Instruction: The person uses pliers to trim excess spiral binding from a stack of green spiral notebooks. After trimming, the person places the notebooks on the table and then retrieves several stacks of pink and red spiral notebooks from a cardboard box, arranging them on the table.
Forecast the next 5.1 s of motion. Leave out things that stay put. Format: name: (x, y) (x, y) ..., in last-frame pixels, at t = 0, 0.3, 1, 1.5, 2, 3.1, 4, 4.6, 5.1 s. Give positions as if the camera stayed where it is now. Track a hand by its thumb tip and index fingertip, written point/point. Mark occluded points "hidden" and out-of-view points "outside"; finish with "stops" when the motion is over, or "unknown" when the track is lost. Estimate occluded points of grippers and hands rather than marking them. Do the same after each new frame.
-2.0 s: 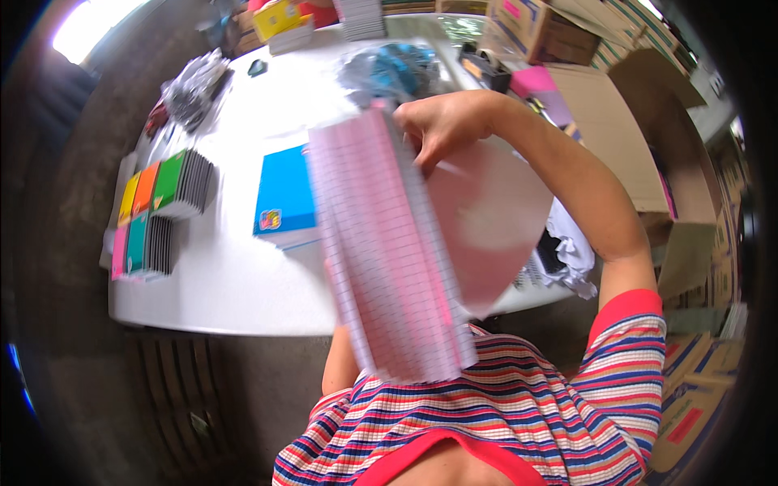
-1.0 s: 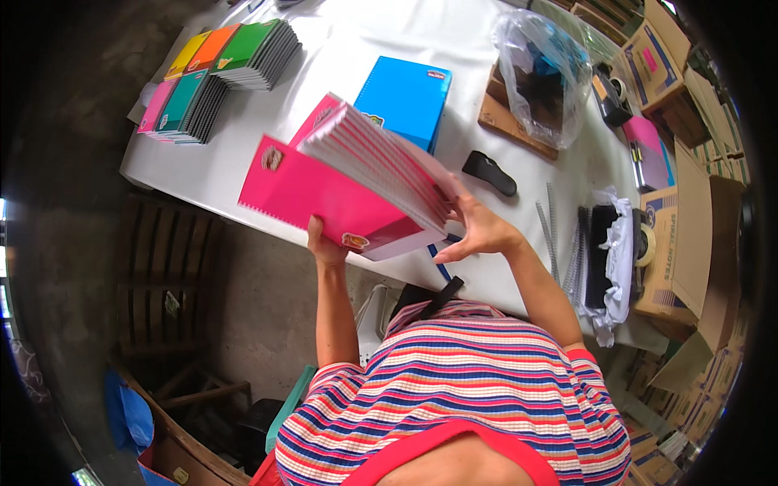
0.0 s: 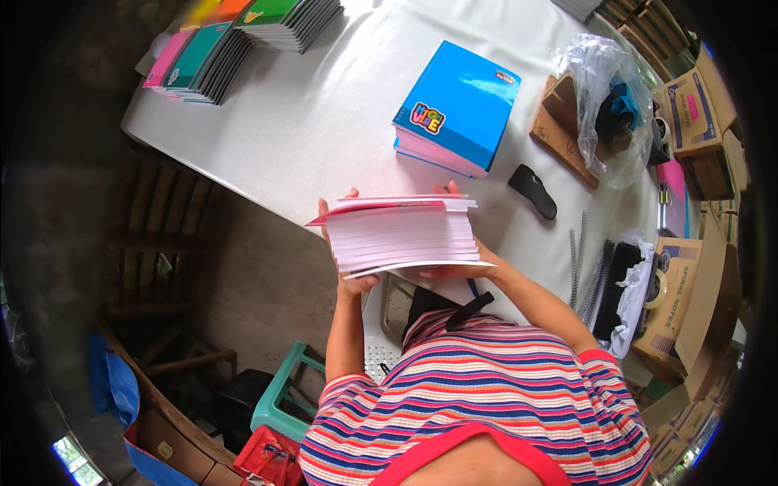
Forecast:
stack of pink notebooks: (401, 234) (399, 239) (449, 151) (456, 84) (525, 98) stops
large open cardboard box: (693, 304) (693, 304) (693, 304) (693, 304) (693, 304) (690, 324) (692, 328) (693, 321) (690, 318)
left hand: (375, 265)/(317, 197) (386, 294)/(300, 195) (432, 172)/(393, 125) (437, 63)/(431, 67) (445, 24)/outside (664, 270)/(659, 254) (663, 263)/(653, 249) (662, 267)/(655, 262) (665, 277)/(657, 269)
right hand: (431, 264)/(461, 184) (428, 281)/(460, 185) (458, 225)/(468, 161) (477, 87)/(461, 105) (625, 392)/(658, 335) (667, 377)/(672, 374) (672, 375)/(677, 370) (667, 378)/(674, 375) (666, 378)/(673, 376)

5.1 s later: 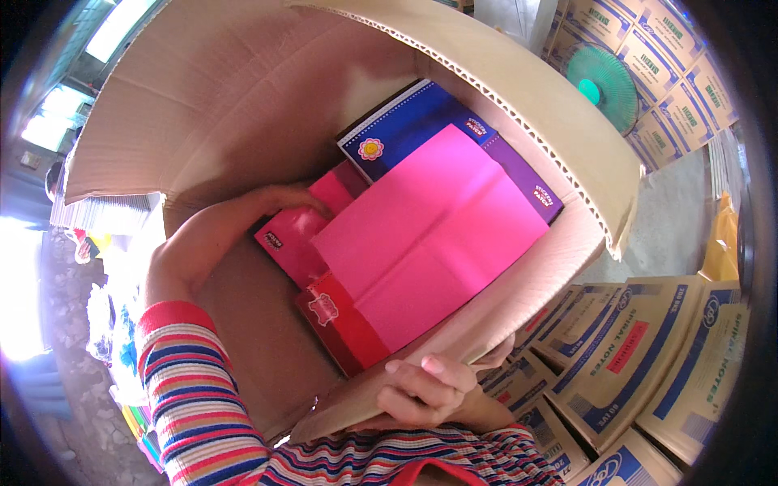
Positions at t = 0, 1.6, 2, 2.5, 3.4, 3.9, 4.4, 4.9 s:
stack of pink notebooks: (304, 228) (151, 408) (161, 426) (162, 409) (176, 457) (178, 482) outside outside
single pink notebook: hidden hidden hidden hidden (163, 160) (118, 437) outside (172, 481)
large open cardboard box: (353, 213) (229, 311) stops
left hand: (332, 217)/(339, 211) (142, 411)/(136, 386) (166, 408)/(159, 394) (167, 393)/(162, 380) (180, 441)/(172, 430) (183, 467)/(176, 457) outside/(186, 479) outside/(173, 478)
right hand: (354, 421)/(375, 395) (343, 191)/(345, 179) (344, 209)/(341, 195) (330, 212)/(326, 195) (154, 100)/(149, 57) (111, 420)/(95, 391) (204, 480)/outside outside/(176, 480)

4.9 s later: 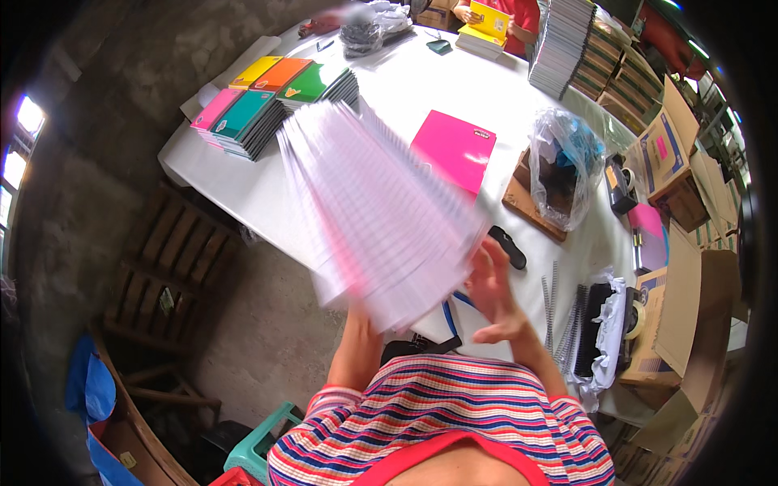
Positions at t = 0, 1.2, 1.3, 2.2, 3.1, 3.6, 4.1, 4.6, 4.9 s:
stack of pink notebooks: (377, 219) (453, 156) (442, 151) (431, 146) stops
single pink notebook: (407, 213) (457, 138) (445, 137) (524, 156) stops
large open cardboard box: (687, 322) (687, 322) (687, 322) (687, 322) (687, 322) (680, 340) (675, 334) (667, 336) (660, 337)
left hand: (329, 224)/(364, 197) (411, 187)/(397, 186) (394, 165)/(357, 152) (421, 154)/(381, 128) (649, 343)/(636, 327) (650, 344)/(628, 347) (658, 330)/(633, 340) (642, 345)/(626, 348) (649, 345)/(637, 351)
right hand: (461, 352)/(472, 244) (487, 112)/(480, 117) (480, 111)/(471, 117) (641, 353)/(651, 308) (654, 390)/(669, 383) (663, 385)/(672, 383) (656, 391)/(668, 385) (658, 399)/(669, 393) (678, 404)/(682, 396)

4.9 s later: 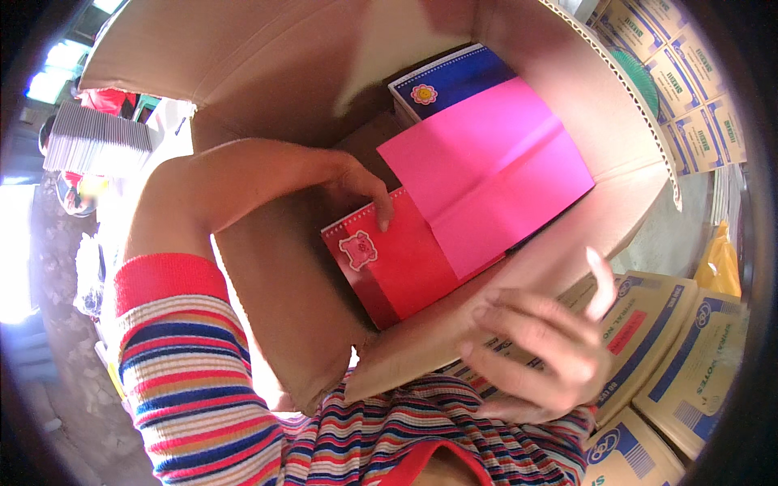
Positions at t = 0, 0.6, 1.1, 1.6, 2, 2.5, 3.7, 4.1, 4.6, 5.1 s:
stack of red notebooks: (395, 258) (393, 264) (412, 255) (394, 262) (82, 276) (88, 411) (126, 389) stops
creased pink paper sheet: (486, 176) (486, 176) (505, 183) (509, 190) (494, 187) stops
left hand: (382, 233)/(393, 244) (396, 241)/(394, 240) (415, 282)/(398, 263) (401, 257)/(394, 223) (113, 178)/(179, 113) (74, 375)/(76, 349) (120, 381)/(127, 373) (89, 415)/(75, 412) (246, 382)/(251, 372) (362, 222)/(355, 215)
right hand: (480, 376)/(473, 357) (408, 207)/(387, 144) (489, 141)/(527, 126) (505, 129)/(523, 119) (530, 74)/(513, 52) (32, 352)/(87, 314) (121, 390)/(124, 367) (117, 434)/(100, 397) (407, 399)/(409, 355) (415, 367)/(424, 347)

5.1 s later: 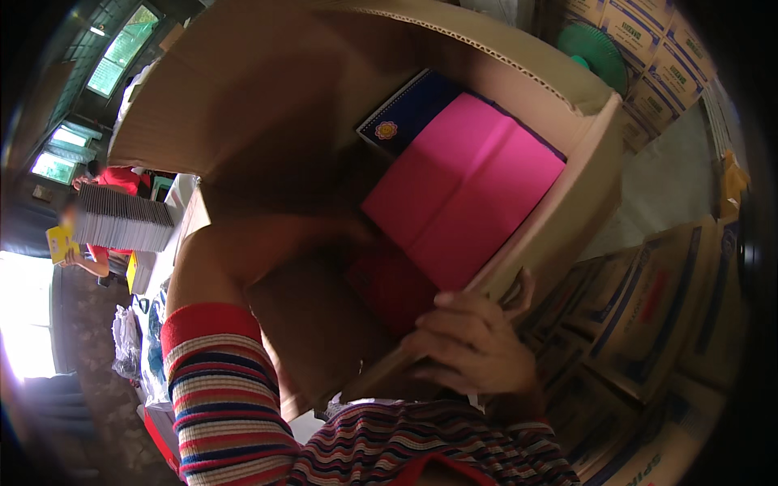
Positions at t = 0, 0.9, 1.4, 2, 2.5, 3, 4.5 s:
stack of red notebooks: (391, 286) (377, 281) (381, 276) (263, 243) (115, 380) (124, 447) (154, 408)
large open cardboard box: (377, 200) (375, 210) (368, 206) (367, 222) (275, 339) (275, 339) hidden
left hand: (365, 257)/(360, 253) (401, 273)/(404, 283) (401, 267)/(403, 269) (308, 213)/(317, 180) (117, 358)/(122, 341) (144, 464)/(137, 445) outside
right hand: (415, 368)/(410, 342) (429, 362)/(424, 355) (428, 350)/(408, 340) (432, 360)/(427, 339) (359, 425)/(427, 313) (129, 431)/(131, 396) (133, 401)/(132, 386)

